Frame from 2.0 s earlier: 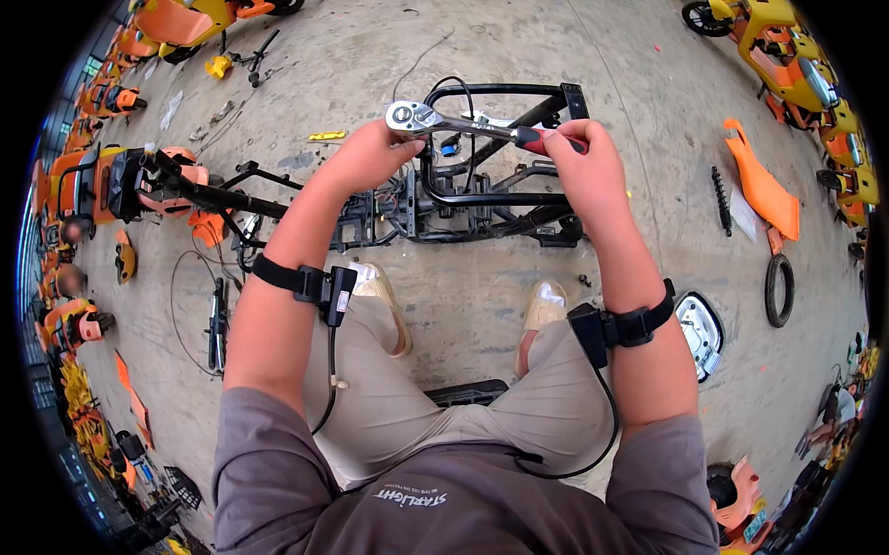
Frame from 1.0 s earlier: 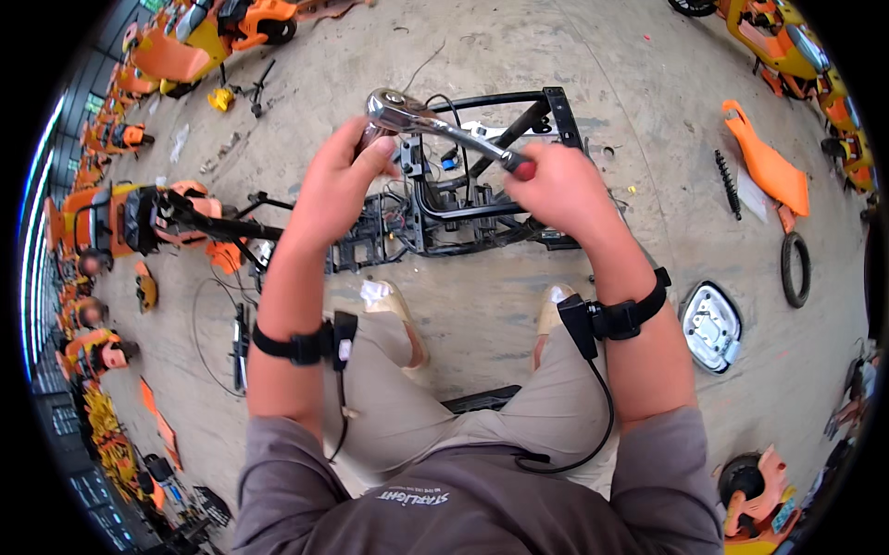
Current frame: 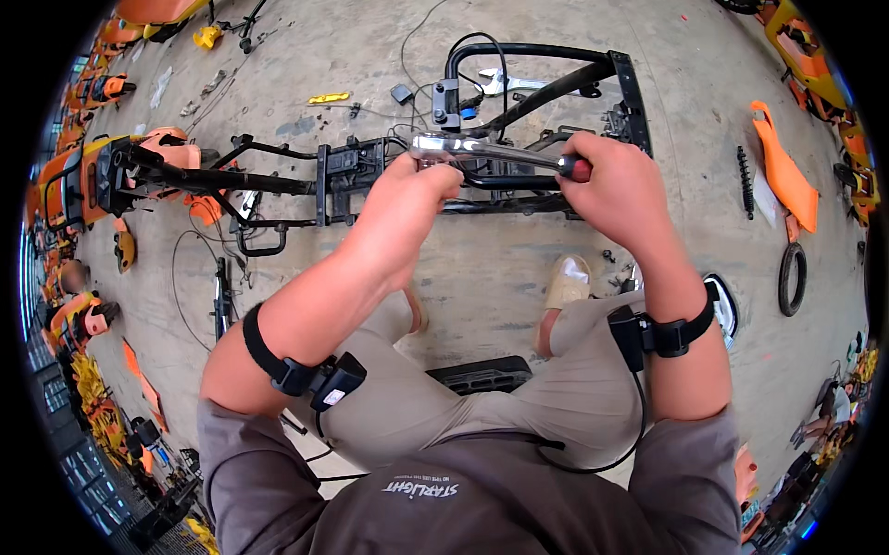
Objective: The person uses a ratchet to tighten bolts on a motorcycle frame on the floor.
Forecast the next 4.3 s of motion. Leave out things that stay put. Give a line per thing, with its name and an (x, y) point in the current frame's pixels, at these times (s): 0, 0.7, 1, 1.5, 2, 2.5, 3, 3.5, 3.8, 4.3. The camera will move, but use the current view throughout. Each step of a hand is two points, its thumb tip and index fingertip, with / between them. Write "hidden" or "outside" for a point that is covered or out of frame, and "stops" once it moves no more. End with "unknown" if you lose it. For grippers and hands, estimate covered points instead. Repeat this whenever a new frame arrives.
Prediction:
chrome ratchet wrench with red and black handle: (507, 154) (539, 159) (601, 147) (555, 180) (538, 192) (526, 212) stops
left hand: (453, 174)/(456, 169) (508, 188)/(511, 139) (493, 190)/(500, 140) (495, 209)/(493, 178) stops
right hand: (571, 175)/(575, 165) (532, 185)/(536, 155) (566, 152)/(589, 131) (527, 194)/(546, 161) (531, 212)/(543, 167) (523, 231)/(526, 184) (523, 233)/(527, 196) (520, 236)/(523, 195) stops

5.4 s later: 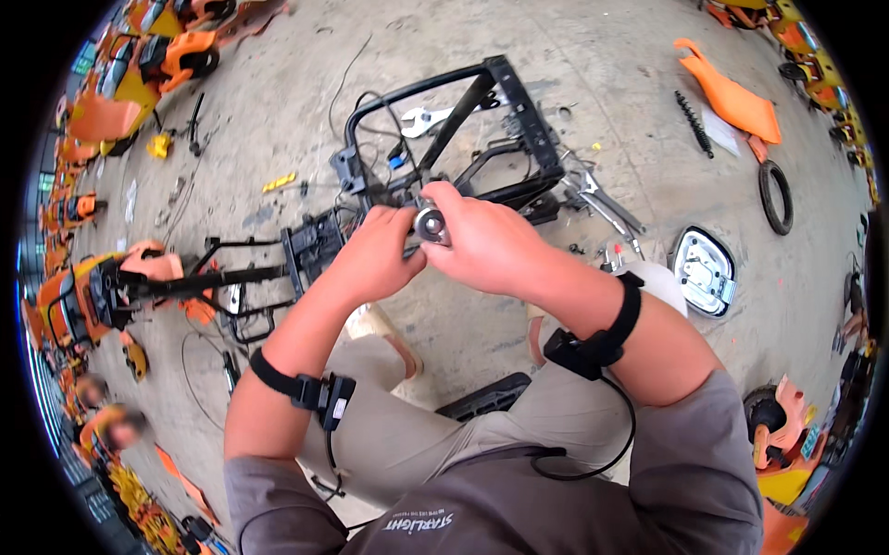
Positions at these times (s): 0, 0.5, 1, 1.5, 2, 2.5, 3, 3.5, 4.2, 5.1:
chrome ratchet wrench with red and black handle: (433, 226) (599, 146) (629, 124) (612, 131) (504, 184) (420, 199) (439, 247) (437, 214) (416, 156) (424, 135)
left hand: (425, 255)/(418, 220) (431, 245)/(418, 218) (443, 252)/(432, 210) (442, 257)/(433, 211) (439, 255)/(430, 209) (412, 226)/(409, 211) (411, 245)/(406, 223) (373, 192)/(364, 162) (334, 187)/(329, 153) (324, 188)/(300, 134)
right hand: (434, 240)/(438, 199) (544, 94)/(576, 106) (587, 121)/(619, 127) (573, 131)/(607, 139) (479, 198)/(502, 169) (385, 231)/(405, 184) (383, 276)/(403, 236) (388, 152)/(402, 204) (357, 159)/(380, 137) (340, 151)/(353, 130)

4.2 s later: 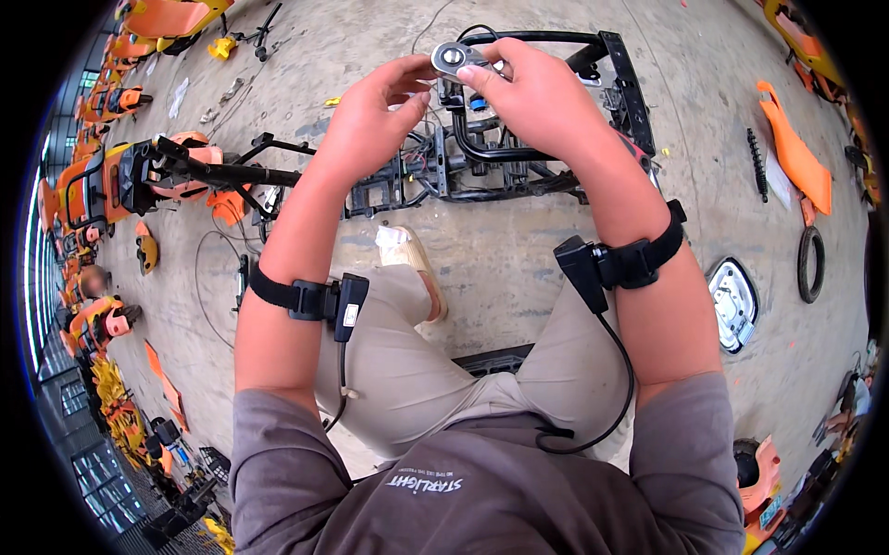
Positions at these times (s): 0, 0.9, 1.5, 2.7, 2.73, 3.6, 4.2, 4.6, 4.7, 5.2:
chrome ratchet wrench with red and black handle: (521, 90) (537, 72) (546, 66) (534, 73) (519, 65) (512, 76) (529, 77) (547, 80) (546, 75) (568, 76)
left hand: (430, 96)/(431, 65) (419, 94)/(410, 37) (446, 100)/(444, 32) (415, 87)/(420, 34) (408, 88)/(411, 36) (447, 30)/(430, 23) (449, 25)/(449, 26) (465, 15)/(464, 22) (471, 11)/(468, 22) (507, 11)/(506, 31)
right hand: (466, 74)/(488, 64) (449, 63)/(462, 50) (449, 66)/(463, 51) (607, 96)/(607, 86) (602, 92)/(602, 82) (597, 110)/(593, 88) (583, 95)/(602, 102) (594, 117)/(610, 78) (596, 121)/(613, 79) (613, 109)/(631, 101)

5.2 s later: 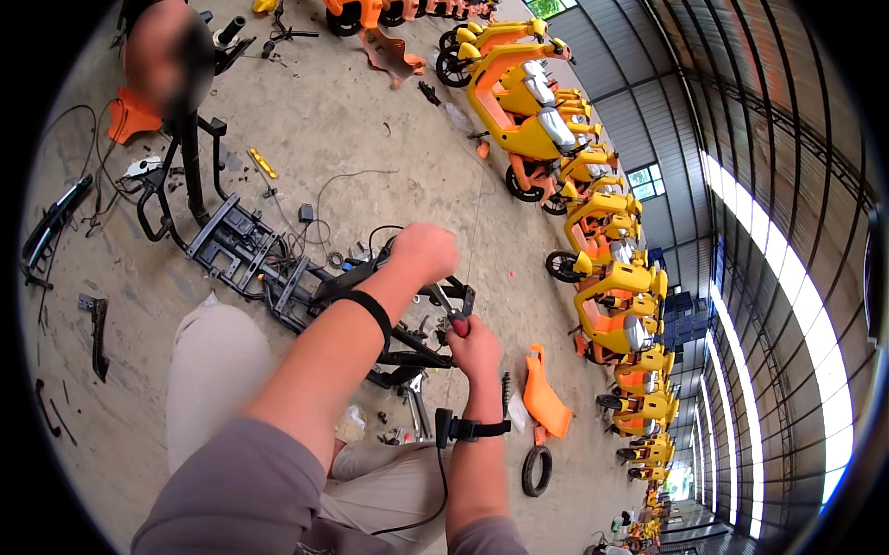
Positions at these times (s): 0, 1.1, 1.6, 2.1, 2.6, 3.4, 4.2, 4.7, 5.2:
chrome ratchet wrench with red and black handle: (447, 305) (444, 312) (426, 295) (437, 264) (428, 262) (446, 274) (449, 282) (439, 294) (447, 265)
left hand: (454, 255)/(438, 260) (455, 253)/(440, 258) (439, 238)/(419, 239) (424, 268)/(409, 251) (410, 258)/(398, 250) (422, 267)/(416, 258) (422, 269)/(417, 260) (420, 269)/(417, 265) (427, 249)/(423, 243)
right hand: (456, 335)/(467, 335) (449, 334)/(459, 339) (440, 328)/(448, 325) (462, 276)/(464, 272) (451, 276)/(453, 270) (458, 287)/(465, 289) (461, 298)/(468, 300) (448, 326)/(460, 326) (469, 280)/(475, 281)

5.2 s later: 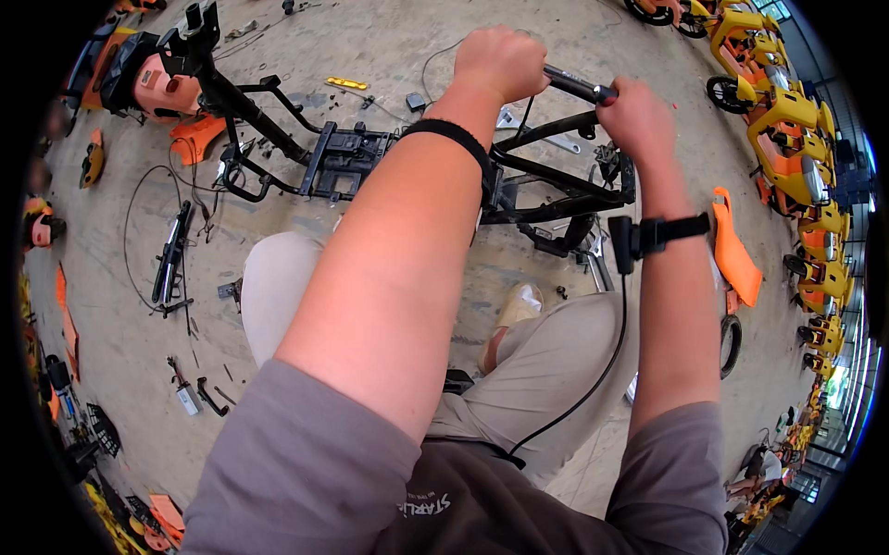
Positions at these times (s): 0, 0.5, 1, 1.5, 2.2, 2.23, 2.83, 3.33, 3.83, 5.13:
chrome ratchet wrench with red and black handle: (572, 86) (573, 67) (568, 82) (570, 87) (571, 103) (570, 103) (563, 126) (559, 131) (555, 133) (562, 71)
left hand: (537, 73)/(529, 69) (530, 67)/(526, 68) (534, 81)/(526, 76) (531, 86)/(521, 78) (540, 83)/(521, 84) (540, 83)/(521, 85) (542, 91)/(517, 90) (543, 91)/(518, 89) (542, 89)/(516, 87) (525, 74)/(513, 70)
right hand: (609, 99)/(618, 99) (590, 68)/(595, 62) (607, 96)/(606, 93) (612, 106)/(608, 99) (608, 129)/(610, 127) (607, 130)/(610, 129) (598, 163)/(610, 164) (591, 179)/(604, 178) (587, 183)/(596, 186) (595, 76)/(592, 71)

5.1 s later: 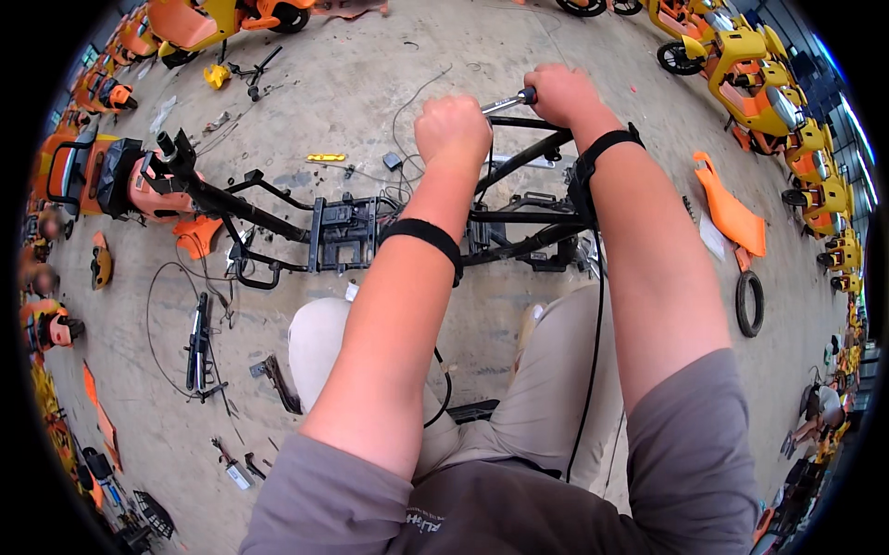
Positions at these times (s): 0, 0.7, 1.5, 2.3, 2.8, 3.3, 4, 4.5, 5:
chrome ratchet wrench with red and black handle: (506, 103) (520, 123) (520, 164) (523, 136) (513, 119) (512, 95) (506, 119) (351, 60) (256, 83)
left hand: (473, 118)/(462, 117) (484, 125)/(475, 124) (484, 154)/(476, 157) (478, 131)/(467, 132) (466, 130)/(454, 125) (467, 108)/(454, 106) (462, 131)/(447, 131) (368, 93)/(364, 115) (281, 108)/(283, 136)
right hand: (536, 97)/(534, 93) (559, 128)/(560, 125) (566, 177)/(571, 175) (551, 189)/(584, 164) (503, 220)/(514, 239) (507, 203)/(520, 222) (504, 225)/(517, 241) (513, 208)/(527, 222) (518, 213)/(531, 230)

